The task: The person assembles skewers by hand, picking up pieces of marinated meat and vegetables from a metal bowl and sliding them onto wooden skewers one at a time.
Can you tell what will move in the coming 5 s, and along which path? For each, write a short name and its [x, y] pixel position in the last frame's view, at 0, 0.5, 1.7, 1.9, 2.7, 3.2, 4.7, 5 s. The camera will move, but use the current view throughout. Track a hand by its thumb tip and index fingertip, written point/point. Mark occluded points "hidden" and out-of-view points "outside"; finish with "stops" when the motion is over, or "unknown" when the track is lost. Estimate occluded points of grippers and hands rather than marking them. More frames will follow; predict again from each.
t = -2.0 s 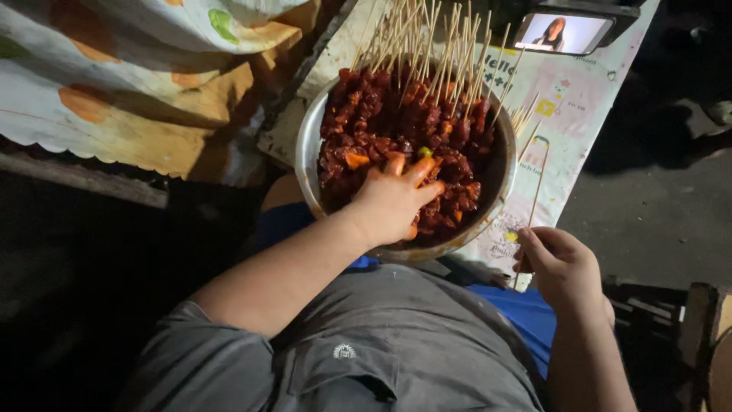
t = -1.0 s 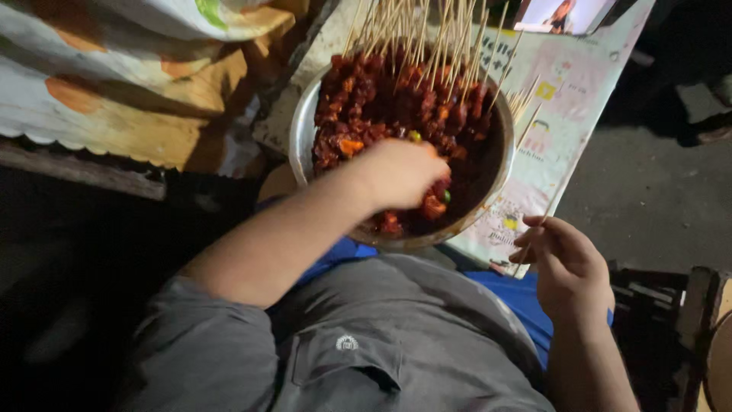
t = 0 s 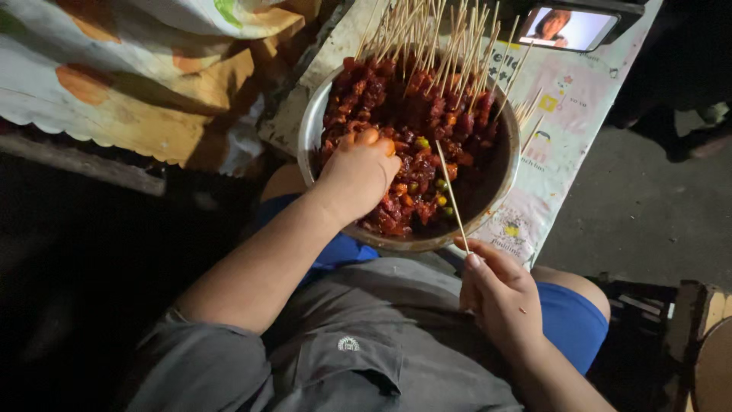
wooden skewer: [453, 203] [466, 197] [492, 191] [490, 193] [483, 193] [481, 191] [440, 206] [434, 209]
red marinated meat chunk: hidden hidden hidden hidden hidden [398, 165] [411, 149] [410, 152]
left hand: [390, 170]/[388, 172] [391, 138]/[400, 133] [384, 133]/[398, 116] [389, 134]/[403, 123] [384, 209]/[384, 207] [405, 169]/[410, 152] [392, 130]/[408, 128] [396, 139]/[410, 132]
right hand: [475, 259]/[461, 246] [479, 257]/[465, 253] [497, 256]/[484, 250] [494, 256]/[483, 251] [489, 254]/[477, 249] [489, 254]/[475, 250] [460, 261]/[452, 254] [455, 264]/[450, 259]

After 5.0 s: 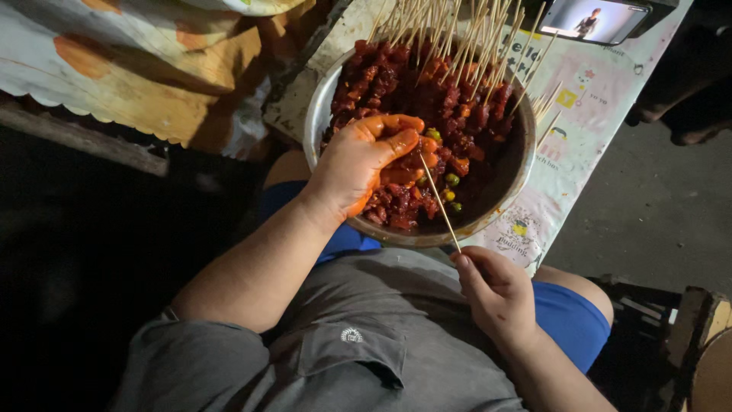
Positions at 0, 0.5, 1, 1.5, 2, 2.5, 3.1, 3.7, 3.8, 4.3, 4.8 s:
wooden skewer: [441, 205] [437, 205] [445, 205] [446, 208] [454, 198] [467, 194] [463, 199] [464, 195] [461, 194] [444, 203] [441, 204]
red marinated meat chunk: [421, 145] [419, 159] [438, 169] [442, 189] [457, 204] [468, 202] [465, 206] [466, 203] [463, 203] [449, 214] [447, 215]
left hand: [407, 132]/[421, 124] [423, 151]/[432, 148] [430, 147]/[438, 150] [449, 178]/[453, 184] [440, 173]/[445, 166] [412, 195]/[414, 189] [401, 220]/[405, 214] [412, 220]/[426, 211] [416, 200]/[432, 183] [406, 125]/[429, 125] [420, 140]/[427, 136]
right hand: [462, 262]/[456, 257] [459, 265]/[458, 259] [463, 261]/[462, 256] [464, 263]/[461, 257] [469, 255]/[462, 250] [478, 253]/[472, 246] [476, 257]/[469, 251] [476, 254]/[468, 248] [475, 255]/[467, 248] [463, 264]/[458, 255] [462, 263]/[457, 257]

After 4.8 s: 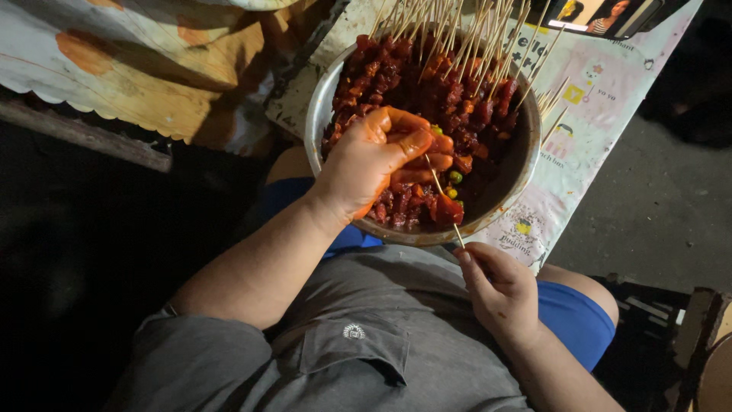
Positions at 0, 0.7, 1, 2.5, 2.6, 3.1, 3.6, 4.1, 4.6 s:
wooden skewer: [444, 199] [444, 198] [441, 206] [455, 179] [458, 177] [467, 178] [468, 178] [470, 178] [454, 185]
red marinated meat chunk: [450, 211] [450, 211] [448, 222] [463, 206] [465, 202] [470, 204] [474, 204] [475, 203] [463, 209]
red marinated meat piece: [421, 143] [433, 161] [428, 179] [460, 183] [459, 181] [465, 183] [467, 185] [468, 185] [455, 191]
dark red marinated meat piece: hidden hidden hidden hidden hidden hidden [399, 175] [417, 149] [414, 138]
left hand: [422, 133]/[429, 130] [432, 147]/[439, 151] [458, 183]/[460, 186] [460, 180]/[471, 185] [450, 171]/[454, 155] [403, 208]/[396, 198] [408, 193]/[402, 178] [410, 153]/[421, 141] [403, 124]/[420, 121]
right hand: [464, 259]/[459, 252] [464, 259]/[460, 253] [465, 260]/[462, 255] [468, 257]/[465, 251] [473, 254]/[469, 247] [475, 250]/[472, 243] [479, 253]/[473, 246] [480, 252]/[474, 245] [473, 256]/[467, 251]

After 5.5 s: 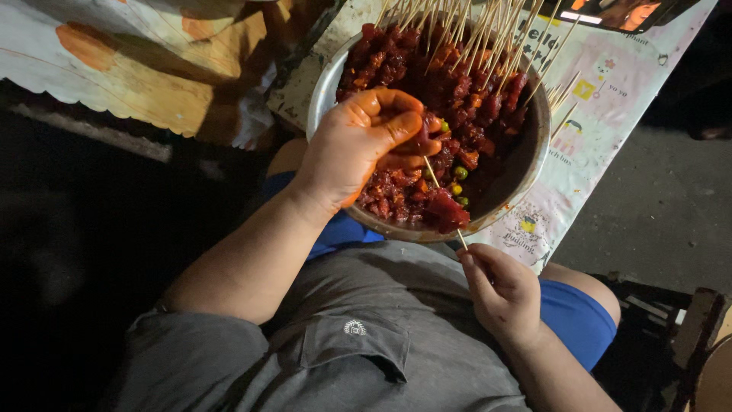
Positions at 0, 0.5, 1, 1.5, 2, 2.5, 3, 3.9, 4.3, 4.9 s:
wooden skewer: [440, 192] [442, 191] [441, 193] [451, 183] [474, 177] [470, 179] [475, 177] [440, 188] [445, 190] [448, 192]
red marinated meat chunk: [453, 217] [455, 218] [456, 219] [461, 210] [481, 205] [478, 208] [482, 207] [452, 215] [456, 216] [460, 220]
red marinated meat piece: [443, 201] [444, 202] [445, 202] [456, 197] [477, 189] [473, 193] [478, 192] [444, 202] [449, 203] [453, 205]
dark red marinated meat piece: [427, 128] [432, 138] [436, 158] [453, 176] [473, 167] [469, 169] [474, 169] [439, 184] [444, 185] [447, 186]
red marinated meat strip: hidden hidden hidden hidden hidden hidden [401, 128] [414, 119] [417, 135] [420, 142]
left hand: [410, 117]/[421, 111] [417, 129]/[428, 122] [443, 161]/[452, 158] [434, 165]/[442, 154] [419, 188]/[418, 183] [397, 175]/[399, 172] [411, 133]/[412, 119] [406, 112]/[426, 113] [406, 127]/[435, 124] [414, 150]/[437, 142]
right hand: [467, 259]/[465, 253] [468, 260]/[468, 252] [471, 259]/[470, 251] [474, 255]/[467, 249] [487, 251]/[482, 244] [484, 253]/[480, 246] [486, 253]/[480, 247] [467, 258]/[465, 250] [468, 259]/[468, 251] [473, 262]/[469, 255]

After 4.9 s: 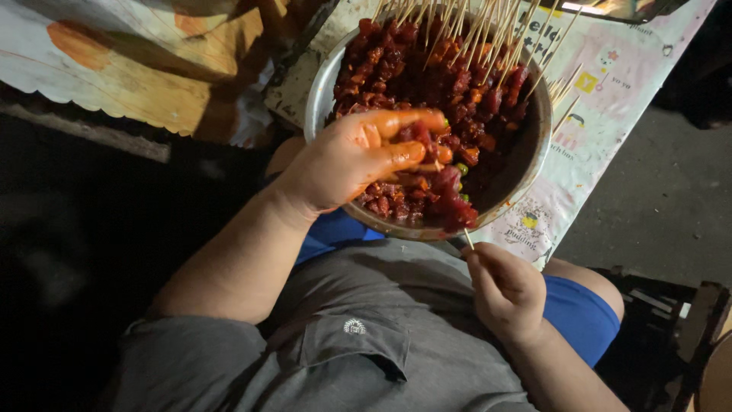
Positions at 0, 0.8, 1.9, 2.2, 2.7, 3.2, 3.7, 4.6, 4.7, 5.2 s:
wooden skewer: [448, 190] [450, 188] [453, 192] [455, 187] [445, 189] [448, 187] [448, 191] [453, 177] [435, 185] [376, 25]
red marinated meat chunk: [460, 217] [460, 218] [464, 225] [464, 220] [458, 219] [459, 217] [459, 221] [463, 202] [448, 209] hidden
red marinated meat strip: [420, 140] [431, 140] [445, 164] [448, 159] [431, 154] [439, 156] [437, 166] [445, 137] hidden hidden
left hand: [413, 148]/[437, 139] [429, 126]/[451, 128] [448, 159]/[465, 164] [460, 171]/[472, 152] [437, 153]/[454, 156] [454, 179]/[467, 186] [442, 158]/[458, 160] [443, 176]/[467, 151] [446, 193]/[459, 181] [371, 59]/[356, 45]
right hand: [473, 259]/[469, 252] [471, 259]/[469, 251] [473, 263]/[474, 255] [473, 262]/[472, 254] [471, 260]/[471, 253] [473, 259]/[471, 250] [472, 260]/[470, 253] [482, 252]/[469, 251] [488, 256]/[458, 255] [542, 248]/[498, 239]

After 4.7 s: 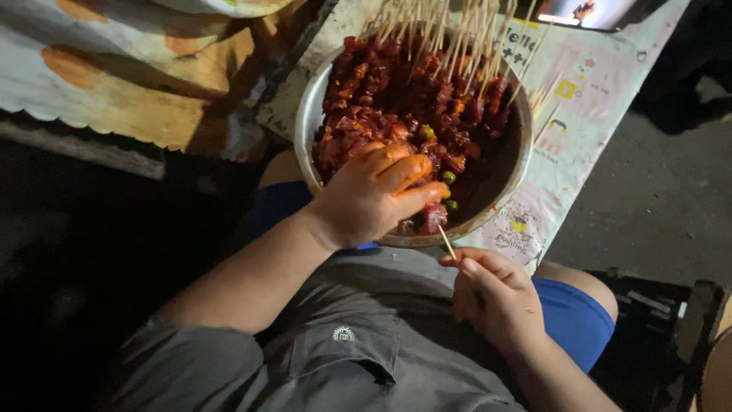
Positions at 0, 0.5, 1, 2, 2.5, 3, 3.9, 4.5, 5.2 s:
wooden skewer: [420, 192] [357, 42] [392, 34] hidden hidden hidden hidden hidden hidden
wooden skewer: hidden hidden hidden hidden hidden [588, 201] [528, 194] [521, 174] [519, 183]
left hand: [430, 200]/[441, 187] [354, 74]/[339, 60] [397, 55]/[383, 26] [412, 177]/[408, 158] [405, 155]/[401, 136] [415, 175]/[402, 131] [452, 184]/[462, 176] [410, 175]/[428, 120] [385, 185]/[393, 175]
right hand: [475, 260]/[447, 260] [526, 250]/[485, 243] [566, 242]/[539, 229] [516, 163]/[516, 168] [578, 192]/[560, 197] [593, 273]/[560, 258] [537, 262]/[512, 252] [529, 250]/[508, 236] [513, 260]/[502, 249]

